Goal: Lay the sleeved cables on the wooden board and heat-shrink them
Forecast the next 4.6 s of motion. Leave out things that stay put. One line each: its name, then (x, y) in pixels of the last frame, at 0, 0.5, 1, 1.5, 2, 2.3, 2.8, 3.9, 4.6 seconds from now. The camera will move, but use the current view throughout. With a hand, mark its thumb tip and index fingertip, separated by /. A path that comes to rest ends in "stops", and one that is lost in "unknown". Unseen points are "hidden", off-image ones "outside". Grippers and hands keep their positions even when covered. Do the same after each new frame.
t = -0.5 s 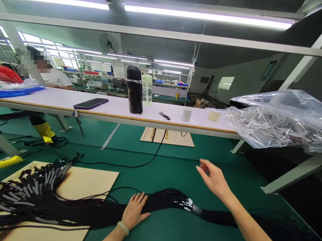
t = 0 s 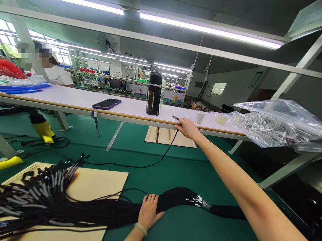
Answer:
bundle of black sleeved cables: (156, 204) (153, 203) (164, 198) stops
small black thread snips: (177, 119) (207, 175) (228, 218) (219, 207) (217, 206) (215, 205) (213, 204) (211, 204) (213, 205)
left hand: (163, 211)/(159, 196) (163, 207)/(159, 196) (166, 204)/(160, 192) stops
right hand: (174, 125)/(178, 125) (210, 185)/(212, 185) (227, 226)/(223, 222) (218, 208)/(220, 209) (217, 208)/(219, 211) (216, 208)/(218, 211) (211, 205)/(215, 210) (211, 204)/(217, 210) (212, 205)/(219, 210)

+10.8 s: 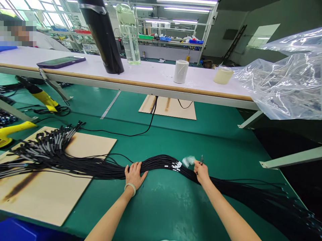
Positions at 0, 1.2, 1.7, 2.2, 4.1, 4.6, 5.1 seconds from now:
small black thread snips: (202, 161) (145, 74) (145, 79) (145, 83) hidden hidden hidden
clear plastic binding wrap: (189, 161) (94, 222) hidden hidden hidden hidden hidden
left hand: (146, 170)/(141, 162) (100, 208)/(103, 213) (45, 185)/(46, 190) (46, 170)/(46, 176) unknown
right hand: (192, 157)/(195, 165) (139, 78)/(151, 74) unknown

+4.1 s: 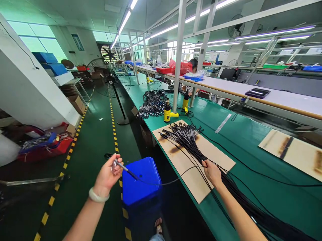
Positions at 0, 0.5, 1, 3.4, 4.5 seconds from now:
single black cable with blue connectors: (164, 184) (160, 159) hidden (183, 154) (184, 154)
left hand: (117, 157)/(119, 157) (127, 164)/(127, 163) unknown
right hand: (203, 161)/(204, 166) (186, 151)/(184, 149) (187, 148)/(185, 149) (196, 165)/(189, 154) unknown

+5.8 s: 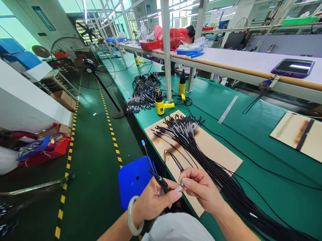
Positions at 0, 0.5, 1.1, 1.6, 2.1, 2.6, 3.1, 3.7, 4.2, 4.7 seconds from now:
left hand: (181, 193)/(182, 199) (176, 192)/(180, 190) (176, 191)/(179, 194) (175, 188)/(179, 195) (175, 189)/(178, 195) (172, 195)/(173, 197) (170, 193)/(171, 196) (174, 193)/(174, 202) (174, 191)/(175, 204) (174, 189)/(174, 203)
right hand: (183, 180)/(180, 185) (183, 183)/(179, 186) (182, 180)/(183, 188) (181, 176)/(184, 188) (181, 178)/(183, 189) (182, 186)/(180, 191) (182, 188)/(179, 190) (181, 182)/(183, 189) (180, 179)/(183, 189) (179, 179)/(182, 188)

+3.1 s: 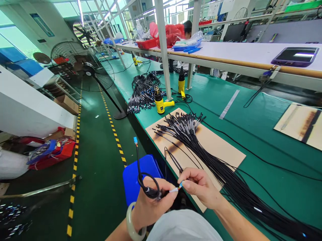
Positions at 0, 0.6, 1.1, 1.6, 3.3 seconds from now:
single black cable with blue connectors: (166, 173) (168, 172) (168, 171) (167, 171) (147, 167)
left hand: (172, 190)/(173, 193) (176, 189)/(176, 198) stops
right hand: (183, 184)/(180, 186) (181, 178)/(184, 185) (180, 176)/(184, 185) (180, 175)/(183, 184) (216, 173)/(218, 180)

